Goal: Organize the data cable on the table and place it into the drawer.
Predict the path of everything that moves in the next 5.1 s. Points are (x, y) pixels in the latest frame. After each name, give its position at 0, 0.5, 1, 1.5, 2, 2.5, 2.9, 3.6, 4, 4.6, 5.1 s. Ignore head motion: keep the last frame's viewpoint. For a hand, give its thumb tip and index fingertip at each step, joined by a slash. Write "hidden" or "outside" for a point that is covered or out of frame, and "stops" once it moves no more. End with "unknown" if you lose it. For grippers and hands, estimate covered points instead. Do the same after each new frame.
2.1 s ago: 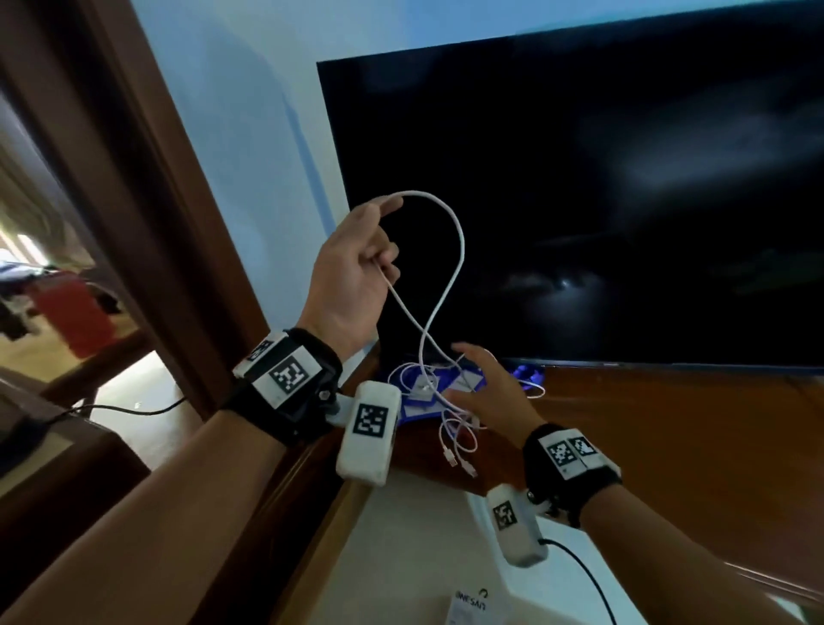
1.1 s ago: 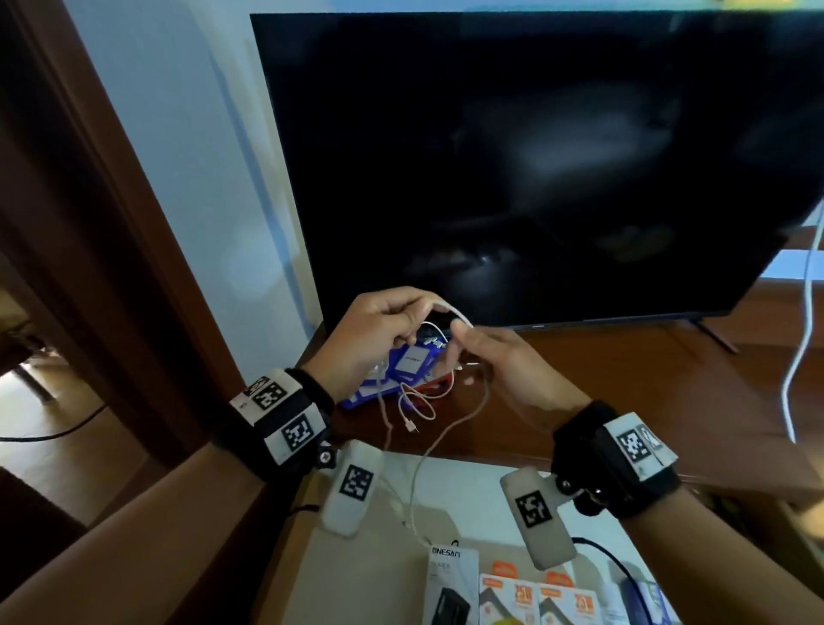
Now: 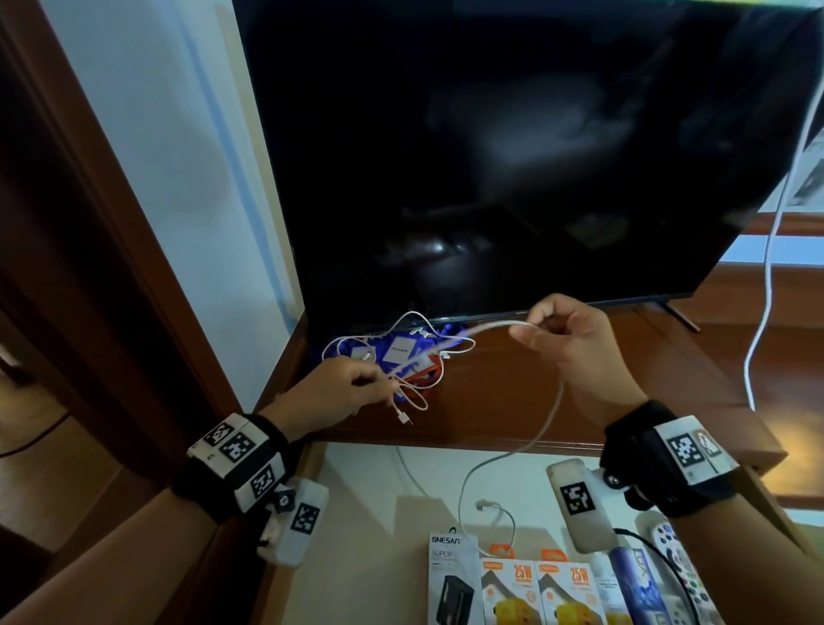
white data cable: (496, 325) (448, 337) (431, 406) (439, 372) (436, 374) (429, 376) (395, 336) (408, 370) (433, 388) (429, 374) (385, 334)
left hand: (398, 377)/(391, 403) (357, 317)/(374, 340) (414, 342)/(427, 377) (433, 341)/(429, 386) (418, 353)/(415, 388) (403, 345)/(403, 385) (360, 322)/(361, 341) (402, 333)/(420, 369) (428, 354)/(431, 398) (413, 342)/(403, 379) (357, 310)/(376, 329)
right hand: (513, 330)/(531, 332) (522, 382)/(538, 391) (451, 403)/(460, 415) (458, 355)/(451, 359) (457, 347)/(451, 382) (445, 358)/(432, 380) (458, 382)/(464, 389) (415, 400)/(421, 428) (444, 357)/(454, 384) (446, 379)/(439, 382) (432, 403)/(444, 419)

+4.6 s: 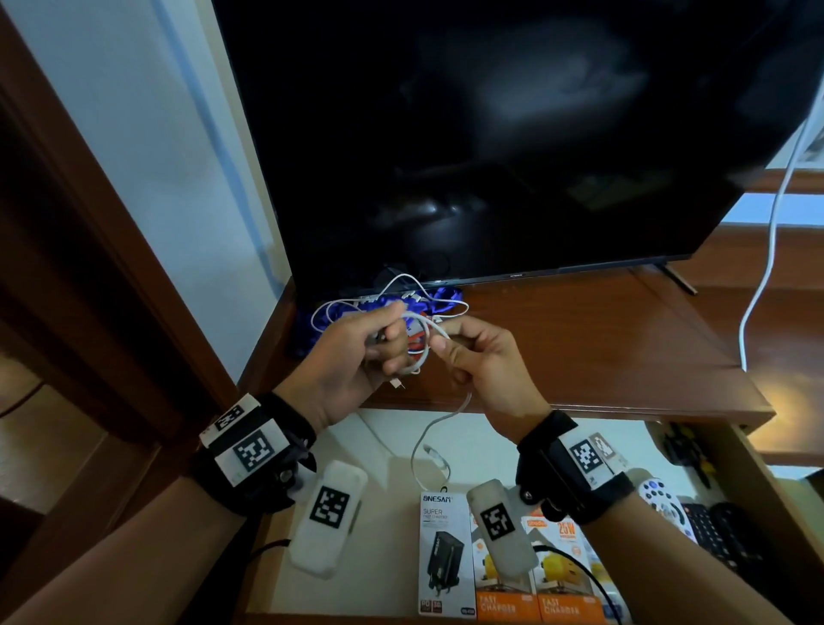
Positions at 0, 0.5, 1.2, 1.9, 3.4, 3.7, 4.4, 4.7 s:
white data cable: (417, 335) (371, 294) (410, 357) (379, 303) (384, 312) (395, 323) (410, 389) (418, 408)
left hand: (400, 302)/(389, 340) (340, 269)/(360, 288) (416, 320)/(426, 364) (353, 279)/(367, 300) (369, 294)/(383, 321) (398, 306)/(410, 329) (426, 342)/(419, 379) (426, 359)/(428, 364)
right hand: (436, 341)/(428, 344) (421, 366)/(434, 381) (421, 328)/(434, 359) (450, 363)/(465, 373) (444, 367)/(448, 376) (411, 372)/(409, 384) (415, 384)/(419, 389) (421, 390)/(430, 413)

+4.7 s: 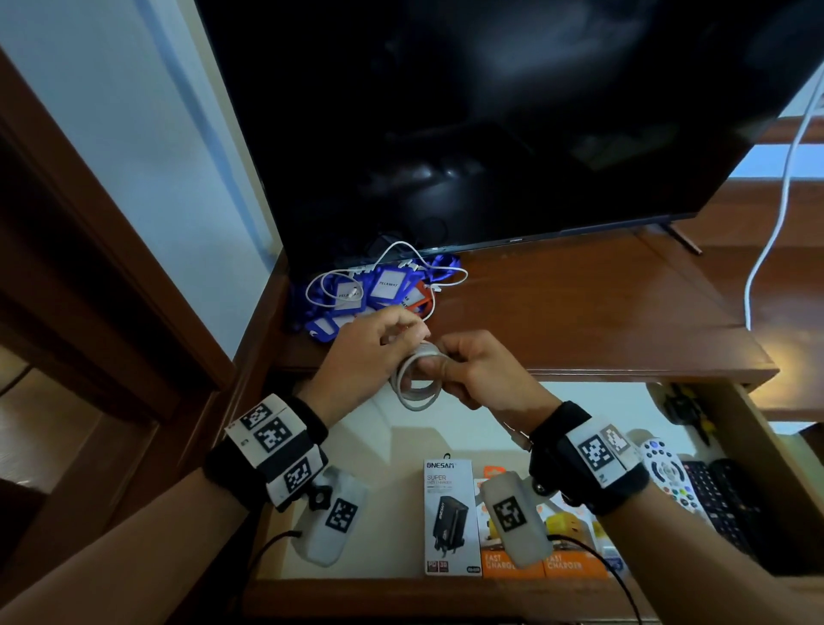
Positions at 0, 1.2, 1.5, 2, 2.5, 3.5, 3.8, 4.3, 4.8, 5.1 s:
white data cable: (418, 376) (423, 394) (420, 381) (409, 395) (377, 395) (374, 364) (357, 367) (354, 351) (365, 346) (373, 345)
left hand: (425, 326)/(427, 331) (419, 390)/(427, 355) (421, 364)/(421, 336) (405, 376)/(413, 341) (377, 372)/(379, 341) (365, 351)/(366, 317) (353, 353)/(351, 322) (351, 339)/(345, 317) (361, 332)/(362, 317) (366, 329)/(367, 316)
right hand: (421, 358)/(431, 380) (442, 366)/(439, 371) (434, 350)/(419, 366) (414, 401)/(410, 387) (393, 380)/(390, 368) (401, 358)/(415, 368) (390, 366)/(402, 377) (382, 348)/(384, 365) (385, 347)/(374, 349) (389, 351)/(378, 352)

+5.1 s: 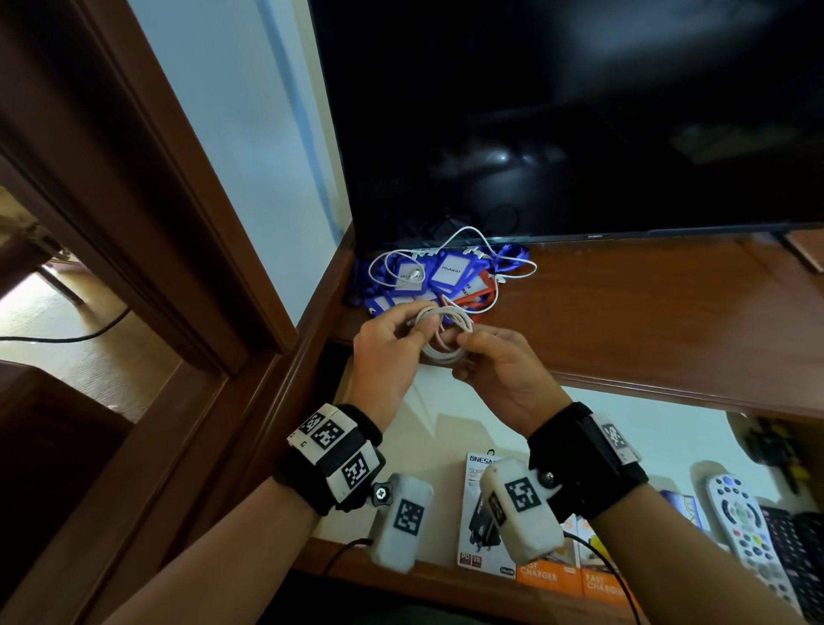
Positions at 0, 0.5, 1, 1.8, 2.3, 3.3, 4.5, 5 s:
white data cable: (443, 332) (459, 351) (470, 363) (386, 434) (336, 508) (342, 504) stops
white data cable: (460, 263) (460, 263) (460, 263) (460, 263) (460, 263) (458, 256) (507, 265) (573, 227)
left hand: (432, 314)/(434, 301) (441, 330)/(456, 320) (458, 321)/(472, 332) (391, 433)/(390, 417) (342, 496)/(349, 487) (408, 337)/(411, 317) (447, 145)/(457, 147) (547, 213)/(562, 227)
right hand: (453, 340)/(442, 339) (463, 356)/(455, 360) (473, 364)/(466, 371) (464, 347)/(462, 345) (441, 348)/(448, 319) (489, 266)/(484, 271) (578, 343)/(571, 339) (573, 227)/(568, 218)

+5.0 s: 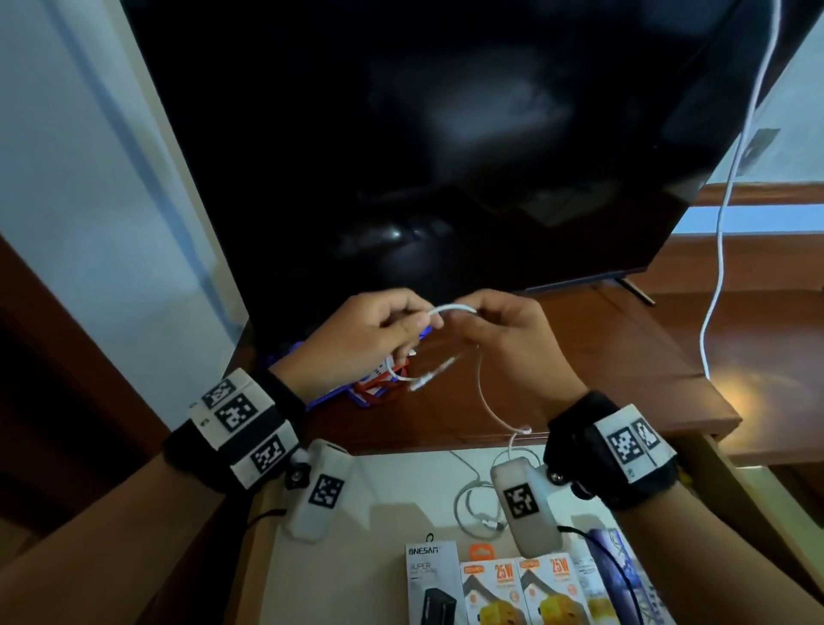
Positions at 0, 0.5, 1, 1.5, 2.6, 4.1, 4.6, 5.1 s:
white data cable: (457, 309) (461, 327) (447, 354) (403, 329) (402, 373) (392, 353) (356, 322) (388, 373)
left hand: (426, 314)/(441, 324) (365, 351)/(375, 380) (385, 386)/(371, 420) (318, 331)/(351, 337) (385, 349)/(383, 379) (362, 331)/(377, 358) (321, 307)/(344, 318) (385, 355)/(395, 385)
right hand: (452, 321)/(446, 312) (502, 357)/(499, 337) (468, 359)/(479, 361) (467, 389)/(479, 395) (446, 384)/(462, 391) (439, 368)/(456, 384) (401, 397)/(410, 411) (397, 375)/(397, 393)

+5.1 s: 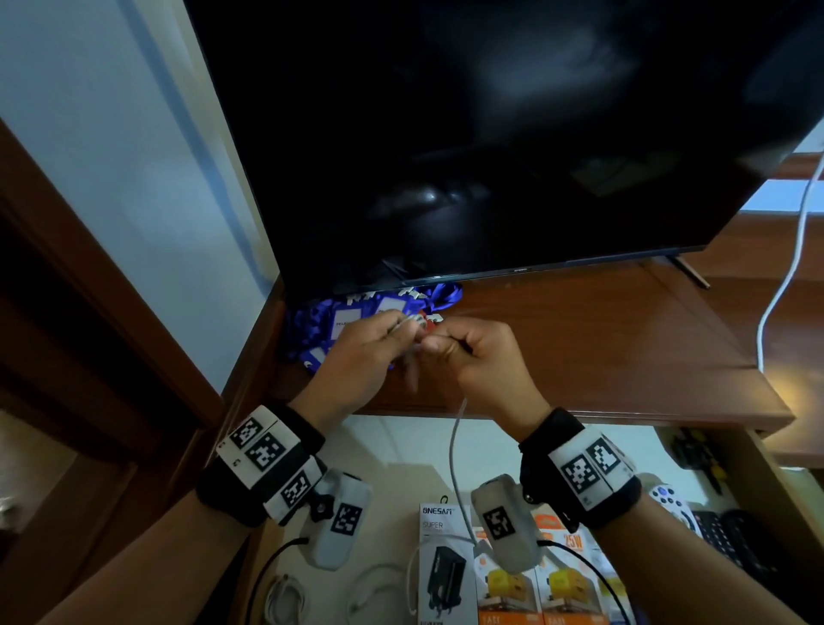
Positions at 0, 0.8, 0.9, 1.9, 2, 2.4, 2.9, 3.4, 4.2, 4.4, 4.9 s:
white data cable: (415, 335) (364, 290) (370, 296) (392, 321) (374, 297) (346, 279) (409, 341) (426, 366) (384, 314) (382, 329) (411, 367)
left hand: (414, 316)/(421, 347) (331, 268)/(353, 283) (341, 270)/(366, 287) (368, 289)/(386, 318) (341, 275)/(361, 293) (317, 259)/(335, 288) (409, 323)/(416, 356) (415, 339)/(426, 376) (388, 303)/(395, 328) (394, 317)/(400, 350) (418, 352)/(422, 380)
right hand: (424, 336)/(423, 356) (424, 376)/(431, 386) (409, 382)/(414, 389) (440, 353)/(448, 361) (436, 358)/(441, 369) (394, 383)/(390, 388) (444, 321)/(435, 339) (457, 315)/(450, 336) (396, 390)/(403, 401) (413, 379)/(409, 392) (430, 364)/(459, 356)

